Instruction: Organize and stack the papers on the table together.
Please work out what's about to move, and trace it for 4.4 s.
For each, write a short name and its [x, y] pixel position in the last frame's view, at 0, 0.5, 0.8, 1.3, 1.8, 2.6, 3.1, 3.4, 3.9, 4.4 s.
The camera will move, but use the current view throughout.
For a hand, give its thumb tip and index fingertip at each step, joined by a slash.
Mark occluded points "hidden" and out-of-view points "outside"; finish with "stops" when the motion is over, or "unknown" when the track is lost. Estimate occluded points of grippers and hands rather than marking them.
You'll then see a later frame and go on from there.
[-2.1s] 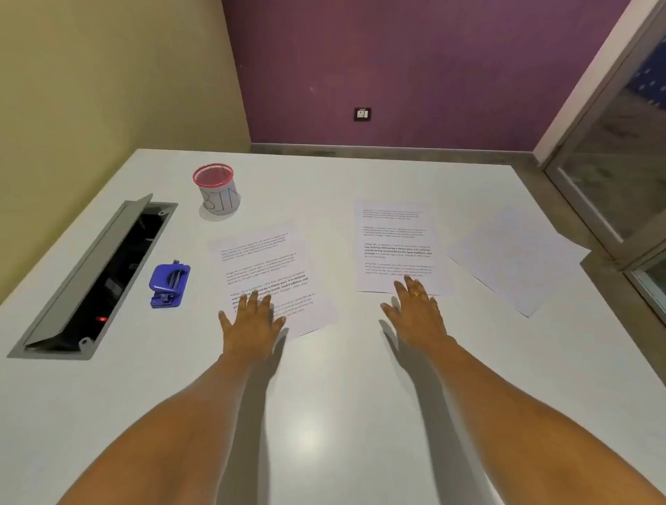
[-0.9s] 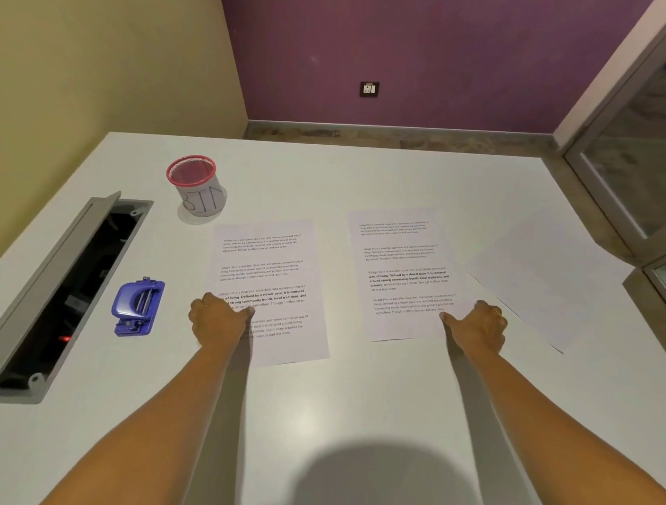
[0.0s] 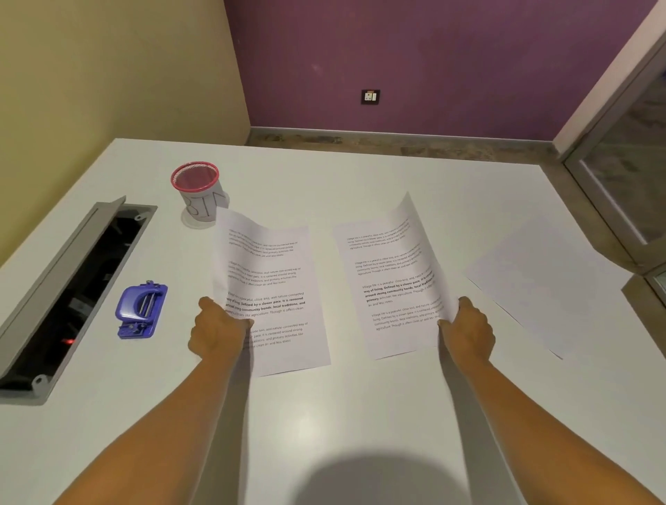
printed white paper sheet: [270, 295] [285, 310] [308, 323] [322, 361] [281, 315] [292, 290] [297, 302] [296, 308] [296, 310] [298, 314]
printed white paper sheet: [393, 281] [418, 288] [433, 266] [358, 292] [350, 313] [357, 304] [366, 318] [365, 317] [368, 317] [373, 330]
printed white paper sheet: [549, 283] [549, 283] [549, 283] [549, 283] [549, 283] [522, 283] [493, 311] [496, 313] [506, 308] [490, 270]
left hand: [251, 324]/[212, 314] [238, 334]/[239, 335] [265, 341]/[266, 359] [280, 344]/[296, 357] [297, 364]/[282, 333] [301, 342]/[281, 298] [306, 356]/[281, 318] [303, 357]/[291, 329] [308, 355]/[296, 328] [313, 363]/[308, 343]
right hand: [445, 323]/[460, 311] [483, 325]/[473, 321] [503, 304]/[486, 290] [438, 335]/[441, 318] [434, 345]/[440, 336] [489, 347]/[505, 326] [530, 367]/[549, 363] [519, 377]/[572, 378] [565, 364]/[593, 357] [503, 308]/[495, 296]

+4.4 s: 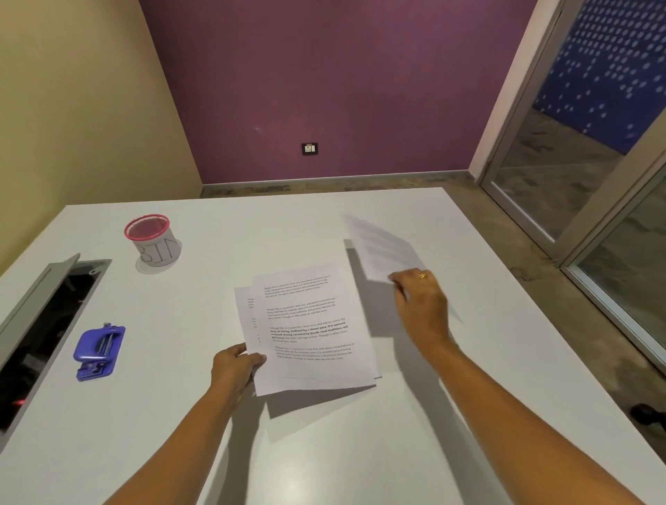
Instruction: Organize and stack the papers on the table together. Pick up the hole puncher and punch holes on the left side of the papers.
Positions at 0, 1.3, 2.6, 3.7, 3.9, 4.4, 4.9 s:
printed white paper sheet: [247, 325] [245, 317] [232, 324] hidden hidden hidden hidden
printed white paper sheet: [310, 326] [269, 316] hidden hidden hidden hidden hidden
printed white paper sheet: [393, 263] [315, 324] [305, 322] [305, 291] [306, 282] stops
left hand: [263, 363]/[259, 350] [262, 358]/[251, 334] [248, 313]/[248, 300] [270, 295]/[264, 276] [275, 292]/[276, 280] [260, 304]/[261, 287] [253, 300]/[250, 284]
right hand: [400, 287]/[392, 279] [332, 349]/[339, 343] [351, 323]/[354, 303] [342, 283]/[348, 267] [336, 282]/[344, 268] [344, 290]/[349, 276] [347, 285]/[351, 274]

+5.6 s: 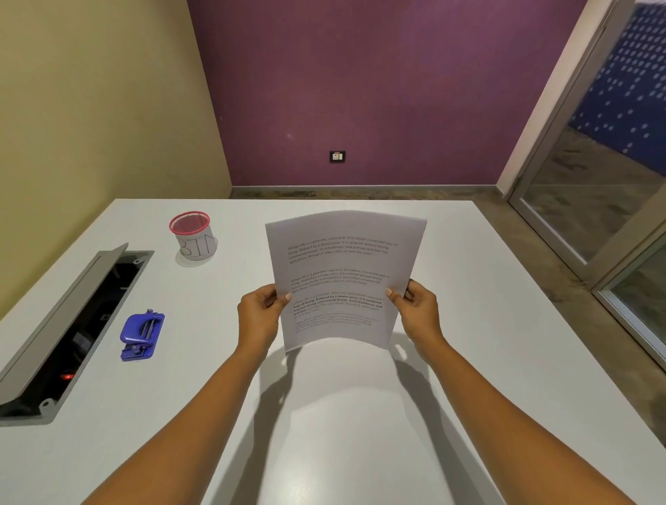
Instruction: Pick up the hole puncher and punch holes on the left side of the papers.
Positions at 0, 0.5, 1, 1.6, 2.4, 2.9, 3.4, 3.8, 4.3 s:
printed white paper sheet: [341, 279] [341, 279] [336, 284] [320, 262] [335, 271] [334, 296] [338, 297] [339, 303] [338, 304]
left hand: [289, 294]/[289, 282] [290, 291]/[294, 281] [290, 288]/[293, 284] [288, 289]/[282, 282] [265, 286]/[265, 274] [265, 308]/[266, 297] stops
right hand: [388, 288]/[387, 279] [391, 286]/[390, 280] [392, 299]/[398, 290] [379, 311]/[376, 303] [408, 282]/[409, 270] [406, 299]/[405, 291] [404, 304]/[407, 295] stops

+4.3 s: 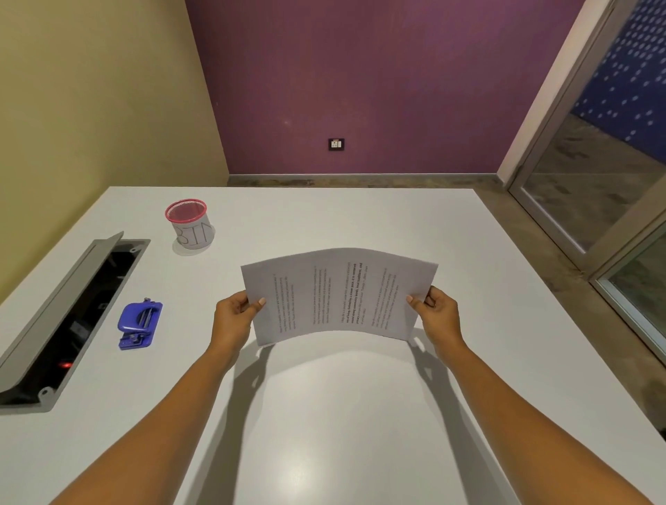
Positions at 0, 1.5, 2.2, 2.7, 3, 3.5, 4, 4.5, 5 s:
printed white paper sheet: [337, 293] [346, 252] [335, 264] [343, 266] [342, 270] [345, 268] [340, 270] [338, 271] [312, 249]
left hand: [262, 300]/[266, 288] [274, 295]/[265, 282] [276, 271]/[280, 262] [282, 270]/[287, 260] [282, 280]/[290, 274] [282, 278]/[289, 269] [282, 278]/[287, 267] [284, 281]/[291, 269] [281, 285]/[285, 277]
right hand: [407, 296]/[410, 287] [390, 291]/[389, 284] [392, 269]/[392, 260] [392, 270]/[392, 261] [393, 281]/[392, 276] [394, 277]/[393, 268] [395, 279]/[395, 277] [394, 301]/[401, 294] [372, 313]/[371, 313]

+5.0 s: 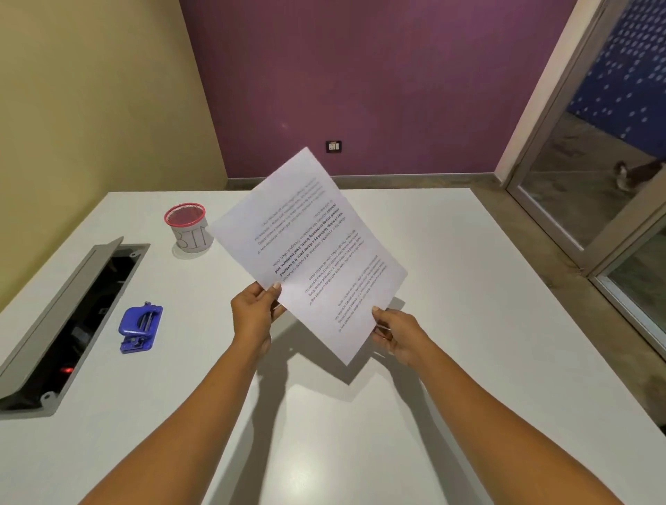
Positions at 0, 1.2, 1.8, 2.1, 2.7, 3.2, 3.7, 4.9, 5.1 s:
printed white paper sheet: [310, 250] [328, 272] [326, 285] [331, 288] [333, 289] [334, 289] [332, 294] [336, 275] [336, 276]
left hand: [280, 286]/[283, 278] [250, 282]/[250, 270] [254, 285]/[253, 273] [256, 294]/[260, 283] [257, 290]/[260, 279] [257, 293]/[258, 277] [261, 296]/[263, 285] [266, 291]/[264, 278] [267, 294]/[274, 284]
right hand: [370, 312]/[369, 312] [404, 280]/[406, 269] [407, 281]/[407, 276] [400, 291]/[401, 280] [406, 289]/[408, 276] [407, 286]/[408, 275] [393, 317]/[401, 316] [383, 298]/[379, 285] [382, 297]/[378, 285]

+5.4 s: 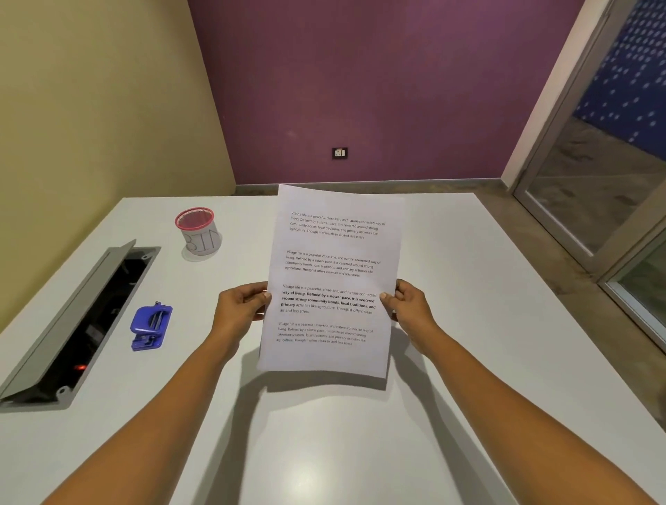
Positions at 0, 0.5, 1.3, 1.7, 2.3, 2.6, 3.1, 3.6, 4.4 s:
printed white paper sheet: [332, 281] [330, 287] [302, 299] [282, 303] [278, 304] [279, 307] [290, 305] [324, 301] [332, 301]
blue hole puncher: [151, 326] [151, 326] [151, 326] [151, 326] [152, 326] [154, 326] [186, 323] [256, 313] [275, 306]
left hand: [268, 295]/[273, 284] [273, 294]/[272, 286] [247, 311]/[245, 298] [178, 309]/[183, 302] [143, 315]/[136, 323] [148, 313]/[139, 321] [180, 313]/[177, 316] [249, 309]/[250, 304] [271, 299]/[271, 293]
right hand: [382, 295]/[377, 286] [381, 290]/[374, 284] [350, 292]/[347, 282] [321, 295]/[321, 285] [315, 297]/[316, 288] [315, 300]/[316, 291] [328, 302]/[327, 292] [365, 299]/[364, 288] [373, 295]/[373, 283]

